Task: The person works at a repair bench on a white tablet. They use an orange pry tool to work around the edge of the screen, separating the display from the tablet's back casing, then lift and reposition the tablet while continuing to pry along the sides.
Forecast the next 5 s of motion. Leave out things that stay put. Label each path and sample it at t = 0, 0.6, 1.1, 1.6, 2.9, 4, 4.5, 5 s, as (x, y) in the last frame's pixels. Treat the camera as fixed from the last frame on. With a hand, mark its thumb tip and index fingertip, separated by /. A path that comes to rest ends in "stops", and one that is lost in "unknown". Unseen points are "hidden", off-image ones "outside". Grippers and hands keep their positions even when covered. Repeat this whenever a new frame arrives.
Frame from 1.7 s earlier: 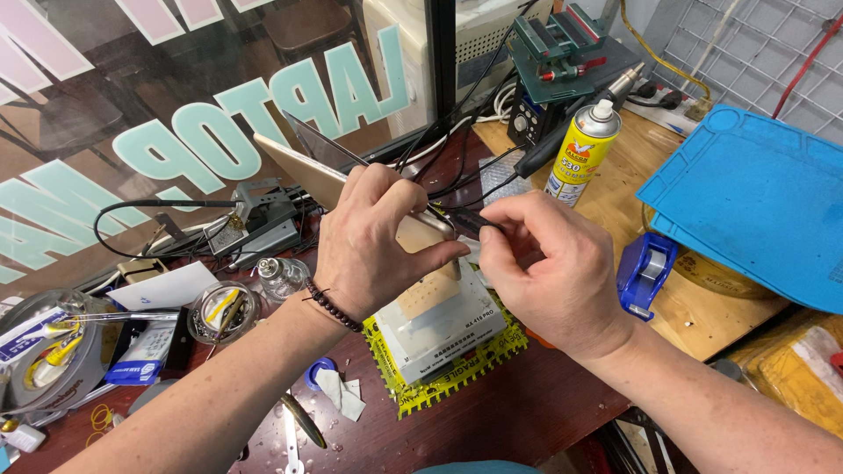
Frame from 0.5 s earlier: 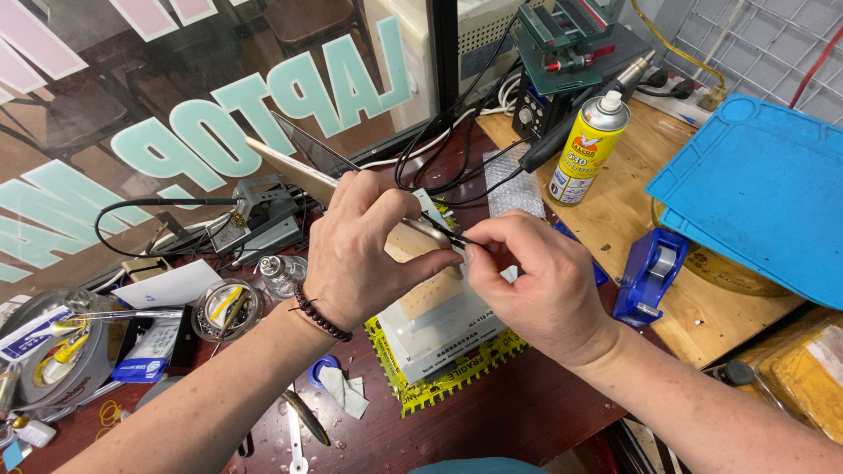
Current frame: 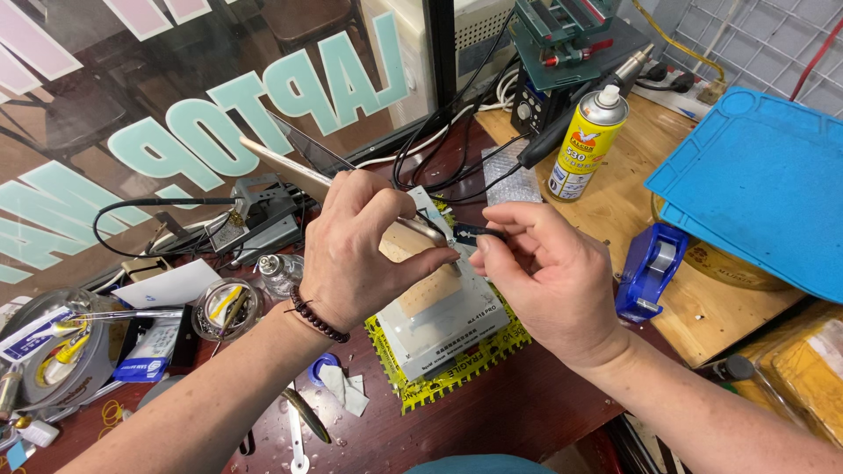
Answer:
white tablet with gold back: (340, 188) (339, 192) (319, 211) (304, 239) (320, 275) (390, 282) (398, 281) (406, 277)
dark razor blade: (477, 236) (491, 228) (506, 272) hidden hidden hidden hidden hidden
left hand: (444, 256)/(407, 215) (442, 260)/(407, 221) (427, 283)/(393, 246) (361, 304)/(361, 281) (201, 208)/(274, 216) (329, 340)/(340, 291) (322, 323)/(348, 298) (319, 296)/(356, 292)
right hand: (486, 241)/(490, 221) (502, 237)/(507, 219) (512, 267)/(517, 263) (373, 290)/(375, 225) (369, 354)/(375, 325) (326, 331)/(324, 281) (423, 192)/(446, 154) (450, 170)/(458, 153)

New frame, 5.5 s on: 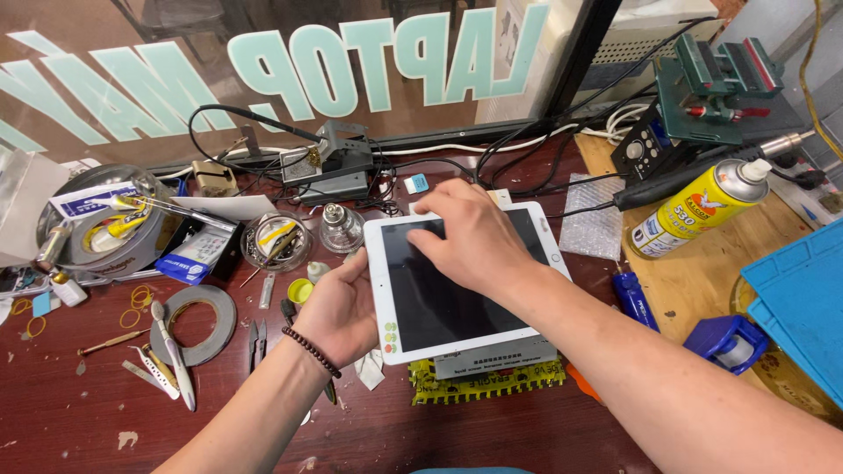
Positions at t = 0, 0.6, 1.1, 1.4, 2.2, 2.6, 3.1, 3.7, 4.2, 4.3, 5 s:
white tablet with gold back: (466, 280) (457, 280) (457, 277) (454, 277) (482, 218) (464, 194) (483, 218) (485, 220) (474, 213) (480, 211) (487, 212)
left hand: (365, 247)/(403, 244) (348, 237)/(403, 243) (364, 230)/(412, 235) (372, 238)/(410, 241) (379, 171)/(414, 166) (362, 169)/(397, 162) (354, 196)/(386, 194) (356, 186)/(385, 199) (355, 171)/(379, 152) (350, 163)/(377, 146) (403, 159)/(420, 144)
right hand: (411, 237)/(418, 210) (366, 242)/(381, 212) (374, 226)/(390, 197) (374, 225)/(388, 203) (379, 155)/(400, 132) (370, 163)/(379, 143) (363, 228)/(347, 183) (365, 238)/(354, 197) (514, 203)/(524, 186) (646, 169)/(645, 181) (560, 310)/(572, 293)

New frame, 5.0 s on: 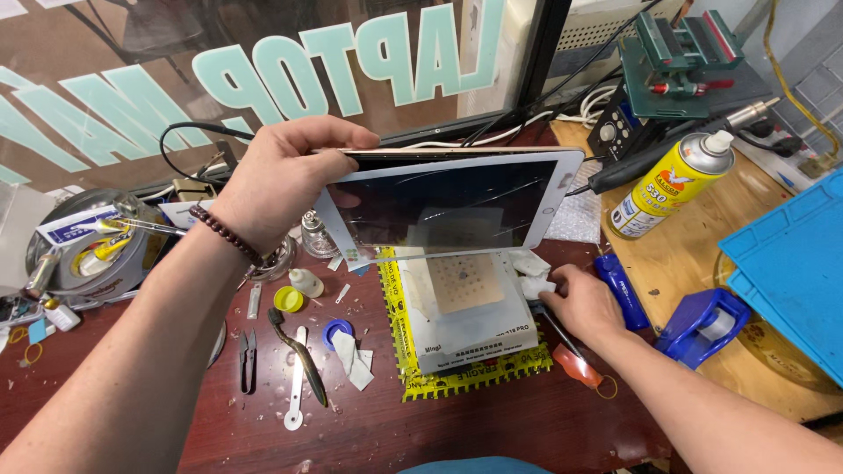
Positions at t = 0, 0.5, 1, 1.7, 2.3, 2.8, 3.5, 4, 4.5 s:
orange pry tool: (577, 366) (569, 370) (573, 365) (568, 361) (575, 362) (596, 209) (644, 95) (562, 88) (585, 123)
left hand: (357, 159)/(374, 143) (351, 167)/(364, 164) (363, 168)/(377, 170) (446, 184)/(401, 159) (471, 163)/(407, 155) (462, 128)/(418, 153) (463, 149)/(415, 178) (460, 132)/(417, 151) (465, 152)/(420, 171)
right hand: (544, 296)/(555, 279) (558, 360)/(549, 332) (576, 352)/(564, 332) (582, 343)/(579, 333) (575, 359)/(563, 342) (593, 223)/(602, 182) (592, 91)/(614, 84) (546, 88)/(544, 85) (563, 126)/(556, 118)

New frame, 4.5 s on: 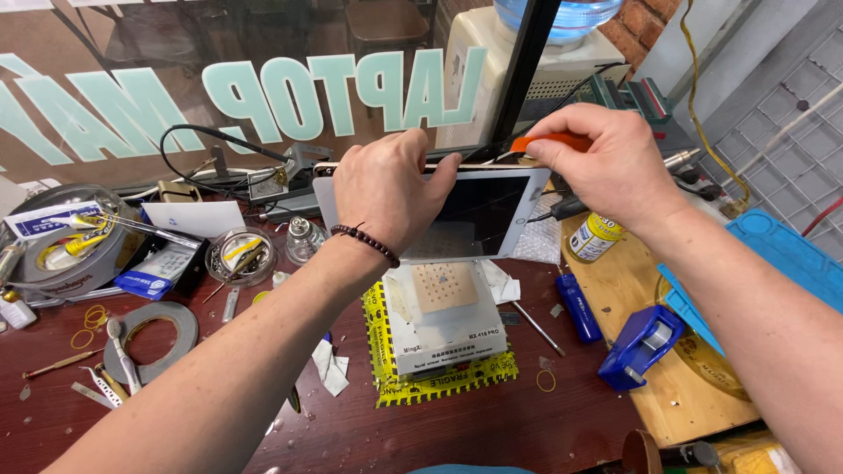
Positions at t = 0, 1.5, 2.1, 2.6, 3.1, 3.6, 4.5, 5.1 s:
orange pry tool: (551, 142) (547, 163) (532, 169) (545, 156) (532, 165) (547, 163) (552, 170) (532, 175)
left hand: (455, 161)/(416, 175) (457, 174)/(412, 191) stops
right hand: (534, 146)/(528, 140) (531, 165)/(530, 157) (518, 175)/(517, 165) (528, 164)/(527, 158) (521, 174)/(524, 166) (533, 172)/(536, 164) (535, 176)/(535, 170) (529, 182)/(529, 172)

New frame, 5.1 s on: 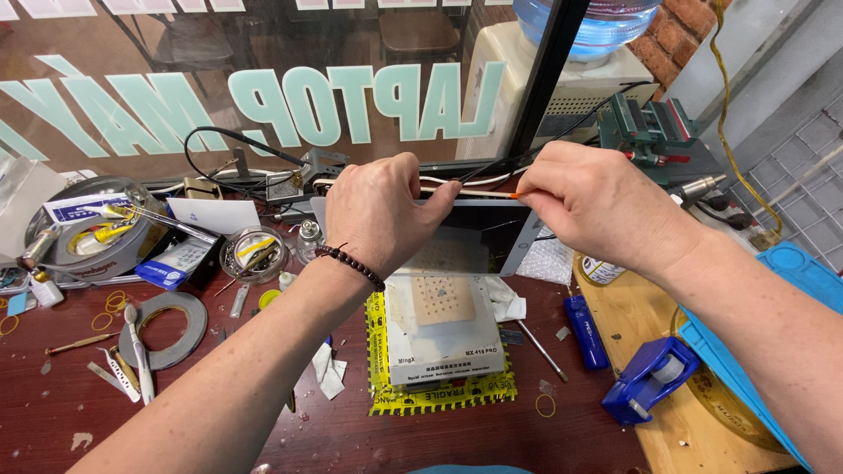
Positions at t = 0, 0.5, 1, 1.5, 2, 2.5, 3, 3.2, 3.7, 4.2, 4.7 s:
orange pry tool: (529, 195) (560, 198) (567, 201) (571, 197) (557, 200) (551, 197) (553, 197) (568, 196) (562, 203) (555, 198) (551, 196)
left hand: (455, 189)/(407, 206) (457, 200)/(404, 216) (460, 207)/(403, 226) (458, 197)/(405, 211) (457, 193)/(406, 206) (497, 220)/(494, 196) (513, 222)/(500, 196) (514, 217)/(496, 195) (521, 223)/(503, 198) (523, 219)/(505, 191) (526, 217)/(504, 188)
right hand: (526, 201)/(526, 192) (541, 206)/(541, 199) (548, 205)/(548, 201) (552, 202)/(552, 192) (543, 202)/(541, 195) (540, 197)/(541, 189) (544, 198)/(544, 193) (552, 198)/(552, 189) (549, 204)/(549, 197) (555, 205)/(557, 196) (553, 199)/(550, 192)

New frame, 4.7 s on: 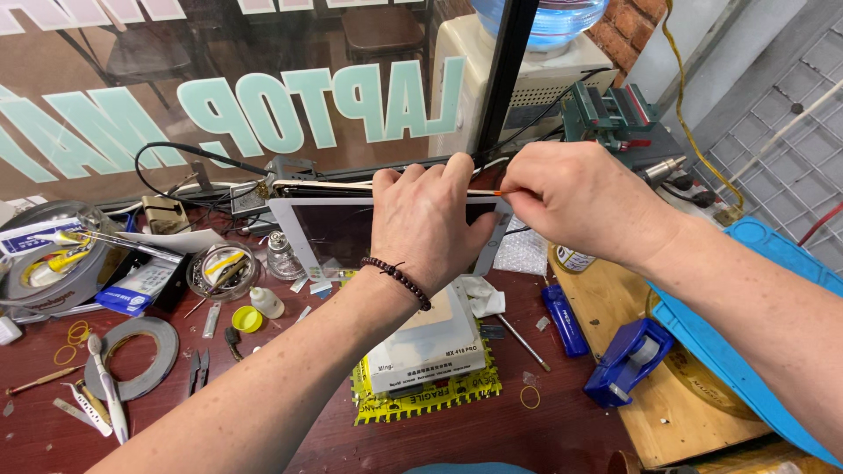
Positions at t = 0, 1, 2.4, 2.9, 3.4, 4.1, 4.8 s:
orange pry tool: (511, 194) (552, 198) (549, 203) stops
left hand: (488, 215)/(464, 188) (511, 230)/(473, 199) (513, 217)/(477, 193) (515, 226)/(476, 197) (512, 226)/(477, 193) (511, 232)/(477, 195) (508, 221)/(477, 188)
right hand: (512, 197)/(510, 190) (535, 197)/(529, 189) (531, 193)/(534, 185) (532, 207)/(532, 196) (526, 208)/(526, 200) (522, 207)/(517, 205) (527, 203)/(526, 197)

